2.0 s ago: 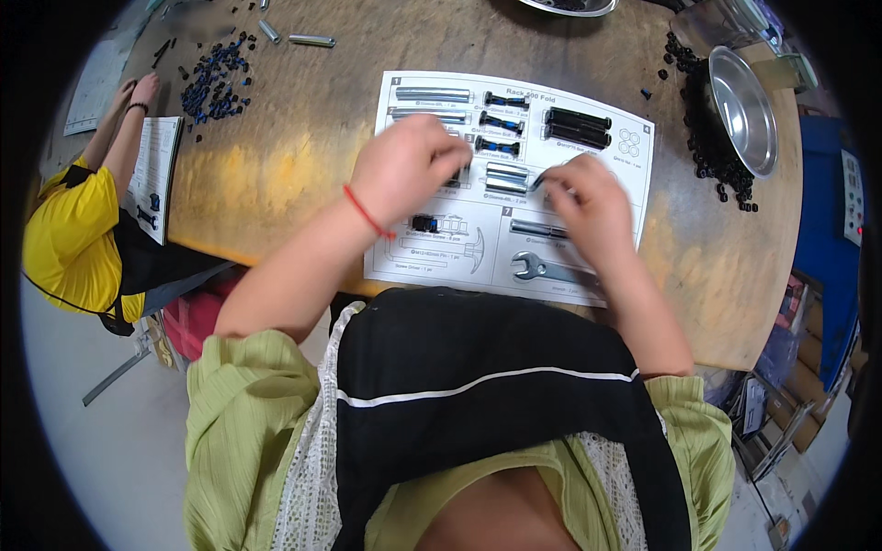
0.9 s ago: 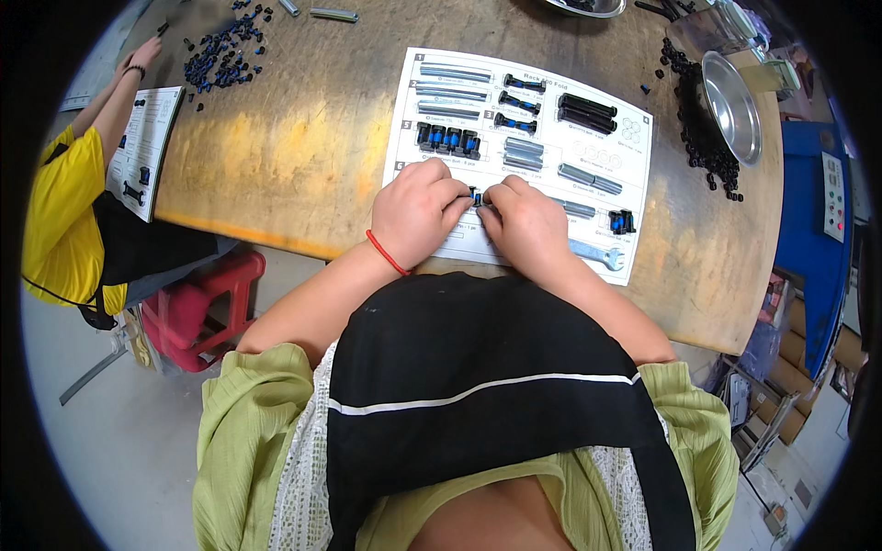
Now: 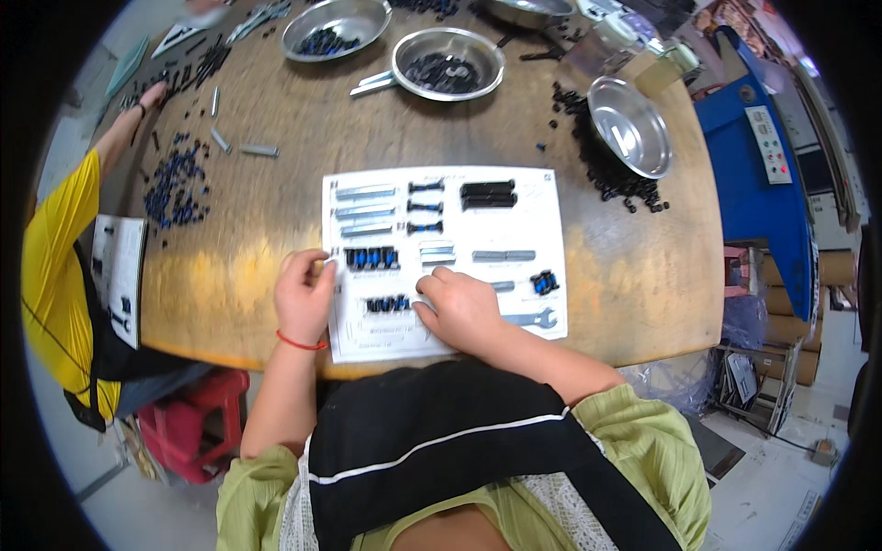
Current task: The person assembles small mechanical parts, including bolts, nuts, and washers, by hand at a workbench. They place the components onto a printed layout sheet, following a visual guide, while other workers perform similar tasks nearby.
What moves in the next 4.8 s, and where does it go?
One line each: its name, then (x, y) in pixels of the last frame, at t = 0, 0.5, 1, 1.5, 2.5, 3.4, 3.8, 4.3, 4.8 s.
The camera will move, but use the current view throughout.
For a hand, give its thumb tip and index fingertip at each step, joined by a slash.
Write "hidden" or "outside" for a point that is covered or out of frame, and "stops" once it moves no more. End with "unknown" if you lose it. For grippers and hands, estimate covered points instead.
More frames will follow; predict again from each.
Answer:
black T-handle tool: hidden (529, 24) (529, 24) (451, 199) (400, 321) stops
silver hex key: hidden hidden hidden hidden hidden (530, 139) (361, 336) (373, 340) (373, 340)
left hand: (330, 267)/(324, 260) (299, 241)/(296, 238) (301, 244)/(298, 242) (305, 229)/(301, 225) (298, 236)/(296, 234) (303, 233)/(298, 232) (307, 230)/(307, 227) (301, 230)/(297, 228) (481, 201)/(483, 194)
right hand: (423, 302)/(431, 295) (520, 118)/(527, 93) (520, 56)/(521, 55) (454, 215)/(455, 194) (438, 285)/(438, 272) (550, 157)/(550, 149) (392, 342)/(392, 342) (410, 320)/(411, 311) (614, 210)/(623, 199)

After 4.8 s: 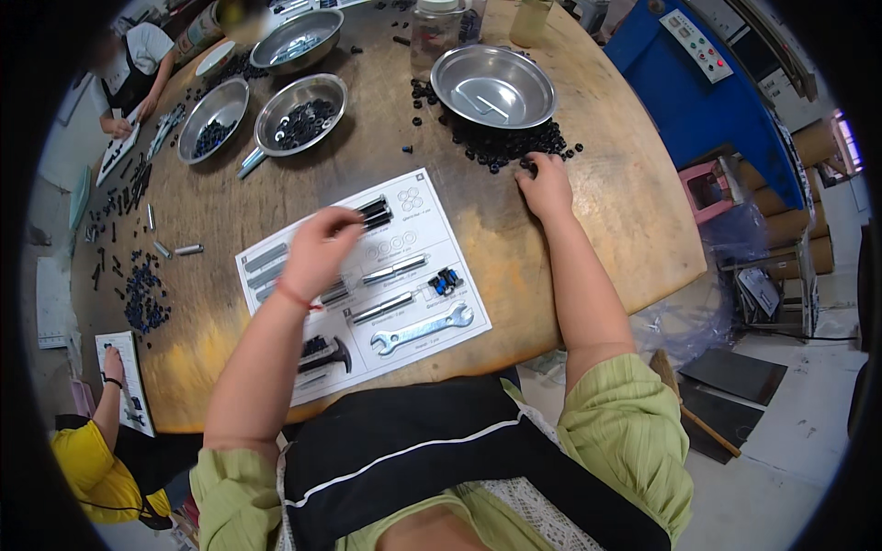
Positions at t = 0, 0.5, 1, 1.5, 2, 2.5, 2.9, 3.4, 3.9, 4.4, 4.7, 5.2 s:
pair of black nuts: hidden (481, 179) (486, 192) (496, 202) (396, 212) (445, 196) stops
pair of black nuts: hidden (485, 190) (496, 204) (504, 203) (429, 218) (439, 202) (471, 193) stops
pair of black washers: hidden hidden hidden hidden hidden hidden hidden hidden hidden (327, 114) (320, 119) (296, 258)
left hand: (352, 231)/(355, 223) (490, 186)/(488, 168) (501, 197)/(494, 176) (504, 209)/(491, 191) (399, 218)/(391, 200) (361, 241)/(341, 200) (244, 323)/(222, 321) (248, 319)/(229, 316) (247, 316)/(229, 314) (248, 315)/(230, 312) (246, 314)/(230, 311) (295, 281)/(290, 271)
right hand: (519, 176)/(526, 161) (509, 171)/(502, 159) (515, 177)/(513, 171) (521, 205)/(515, 187) (437, 218)/(433, 200) (422, 199)/(416, 178) (335, 134)/(329, 125) (337, 137)/(334, 126) (330, 125)/(328, 116) (329, 117)/(330, 110) (320, 124)/(318, 117) (298, 269)/(293, 263)

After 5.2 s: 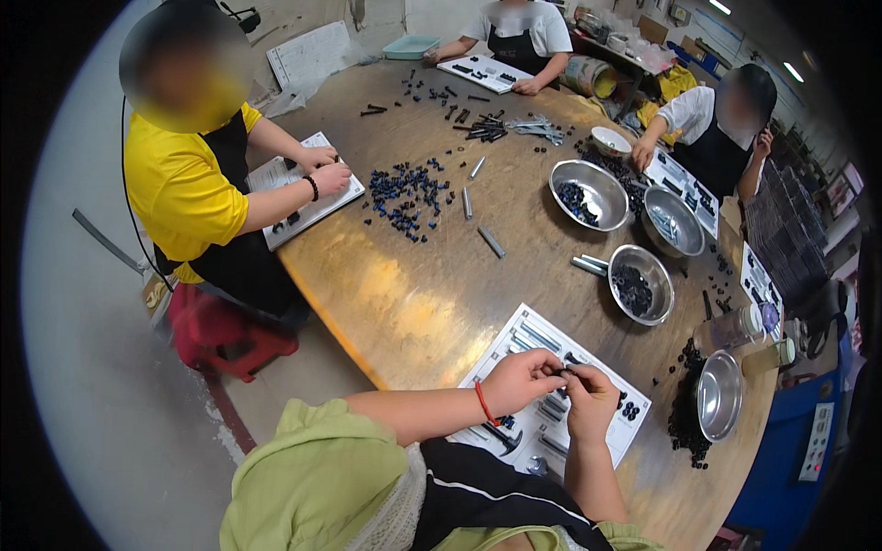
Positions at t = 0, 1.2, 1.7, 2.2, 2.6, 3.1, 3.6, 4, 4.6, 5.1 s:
printed layout sheet with parts: (551, 406) (551, 406) (551, 406) (551, 406) (551, 406) (551, 406) (551, 406) (551, 406) (569, 446) (575, 457)
pair of black washers: (561, 372) (554, 419) (564, 410) (611, 434) (625, 448) (629, 452) (631, 453) (628, 467) stops
pair of black washers: (569, 369) hidden hidden (658, 460) (641, 462) (645, 463) (644, 463) (638, 476) stops
left hand: (560, 383)/(559, 371) (549, 423)/(547, 418) (552, 408)/(551, 401) (599, 433)/(595, 427) (614, 452)/(615, 440) (603, 471)/(617, 449) (615, 480)/(633, 457) (610, 471)/(633, 440) (532, 384)/(535, 380) (544, 381)/(545, 381)
right hand: (564, 376)/(567, 371) (671, 388)/(673, 386) (831, 266)/(836, 266) (649, 460)/(650, 456) (629, 469)/(636, 465) (612, 475)/(625, 457) (619, 483)/(633, 467) (623, 482)/(638, 464) (605, 528)/(622, 513) (602, 529)/(617, 524)

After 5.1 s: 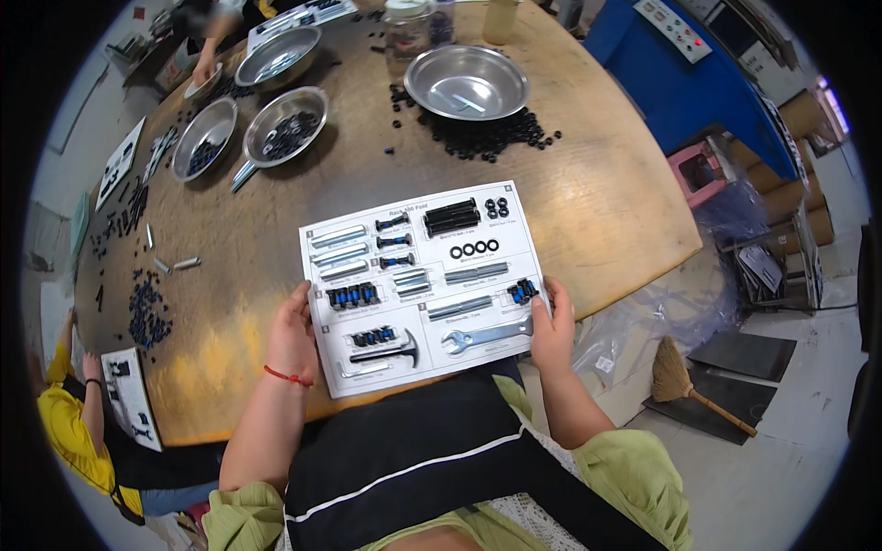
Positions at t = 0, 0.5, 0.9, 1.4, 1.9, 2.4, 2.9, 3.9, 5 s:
printed layout sheet with parts: (425, 285) (448, 275) (486, 252) (626, 230) stops
left hand: (298, 292)/(316, 281) (318, 299)/(349, 280) (369, 286)/(397, 267) (421, 395)/(450, 367) (458, 488)/(477, 477) (407, 483)/(419, 464) (315, 474)/(323, 460) (519, 446)/(545, 431) (547, 440)/(573, 428)
right hand: (535, 302)/(545, 280) (564, 270)/(573, 260) (580, 243)/(586, 235) (393, 273)/(389, 259) (301, 345)/(297, 336) (257, 384)/(255, 384) (240, 387)/(238, 388) (306, 394)/(299, 391) (322, 390)/(309, 388)

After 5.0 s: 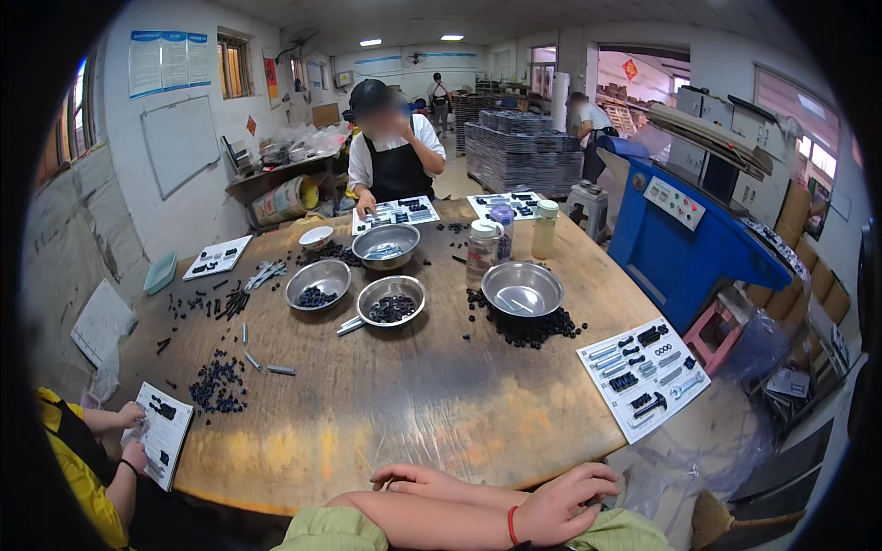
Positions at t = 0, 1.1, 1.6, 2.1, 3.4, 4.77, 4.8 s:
printed layout sheet with parts: (158, 434) (158, 434) (158, 434) (158, 434) (158, 434) (292, 483) (294, 482)
left hand: (594, 507)/(614, 491) (601, 502)/(619, 489) (595, 504)/(613, 490) (596, 504)/(614, 491) (643, 496)/(656, 483) (198, 488)/(195, 501) (197, 488)/(195, 501)
right hand: (390, 486)/(375, 485) (398, 485)/(388, 482) (399, 484)/(389, 479) (398, 483)/(387, 481) (442, 482)/(430, 481) (328, 434)/(319, 411) (328, 432)/(319, 409)

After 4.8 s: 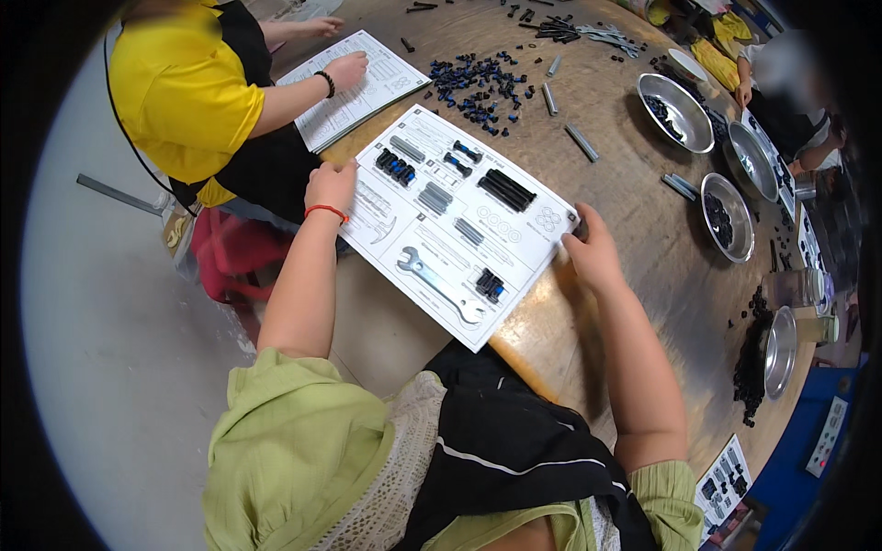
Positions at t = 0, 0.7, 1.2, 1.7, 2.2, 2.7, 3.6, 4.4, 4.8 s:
printed layout sheet with parts: (455, 223) (594, 304) (624, 335) (607, 347) stops
silver metal tube: (582, 143) (582, 143) (582, 143) (572, 133) (552, 100) (623, 247) (614, 258) stops
silver metal tube: (550, 99) (550, 99) (550, 99) (550, 99) (556, 96) (628, 243) (621, 244) (627, 247) (627, 247)
left hand: (351, 163)/(334, 173) (517, 269)/(488, 266) (577, 274)/(549, 266) (579, 165)/(571, 178) (575, 153)/(569, 171) (574, 148)/(569, 165) (573, 154)/(565, 170) (572, 165)/(566, 179) (573, 168)/(567, 180)
right hand: (564, 239)/(575, 209) (695, 322)/(702, 314) (715, 310)/(724, 302) (582, 158)/(583, 142) (554, 114)/(565, 121) (633, 271)/(640, 268) (622, 260)/(623, 254) (675, 137)/(667, 133) (656, 129)/(655, 127)

